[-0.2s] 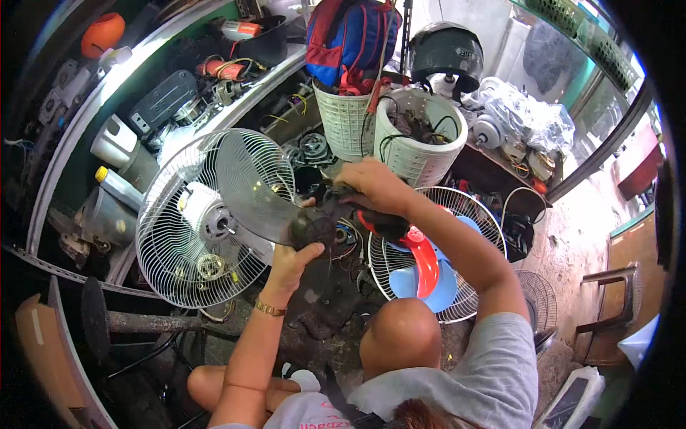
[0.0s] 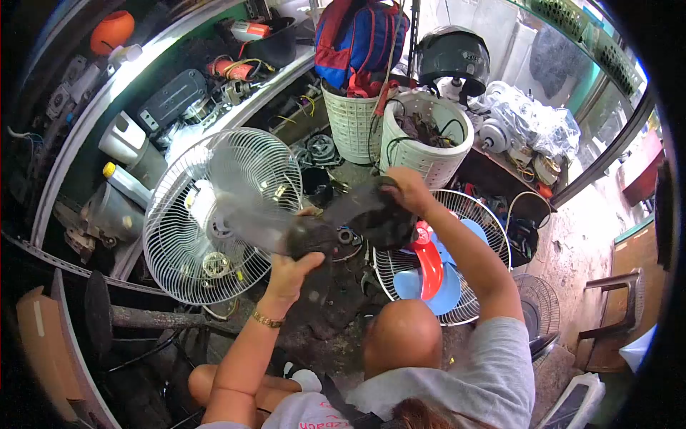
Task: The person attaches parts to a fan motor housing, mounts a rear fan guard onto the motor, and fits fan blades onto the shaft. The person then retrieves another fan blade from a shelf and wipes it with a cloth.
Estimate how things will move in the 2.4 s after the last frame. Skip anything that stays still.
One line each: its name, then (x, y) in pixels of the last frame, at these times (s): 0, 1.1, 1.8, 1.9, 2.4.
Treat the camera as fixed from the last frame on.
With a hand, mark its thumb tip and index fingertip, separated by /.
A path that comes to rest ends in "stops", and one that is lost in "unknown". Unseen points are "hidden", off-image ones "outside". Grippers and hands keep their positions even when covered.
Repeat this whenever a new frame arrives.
translucent dark gray fan blade: (311, 236) (338, 230) (318, 215) (328, 211) (342, 227)
dark wiping cloth: (382, 214) (373, 240) (410, 218) (392, 209) (381, 208)
left hand: (322, 256)/(311, 212) (335, 242)/(322, 214) (318, 214)/(322, 200) (334, 214)/(332, 196) (353, 235)/(338, 210)
right hand: (382, 191)/(383, 179) (376, 234)/(358, 215) (435, 188)/(421, 179) (403, 188)/(385, 187) (397, 148)/(380, 157)

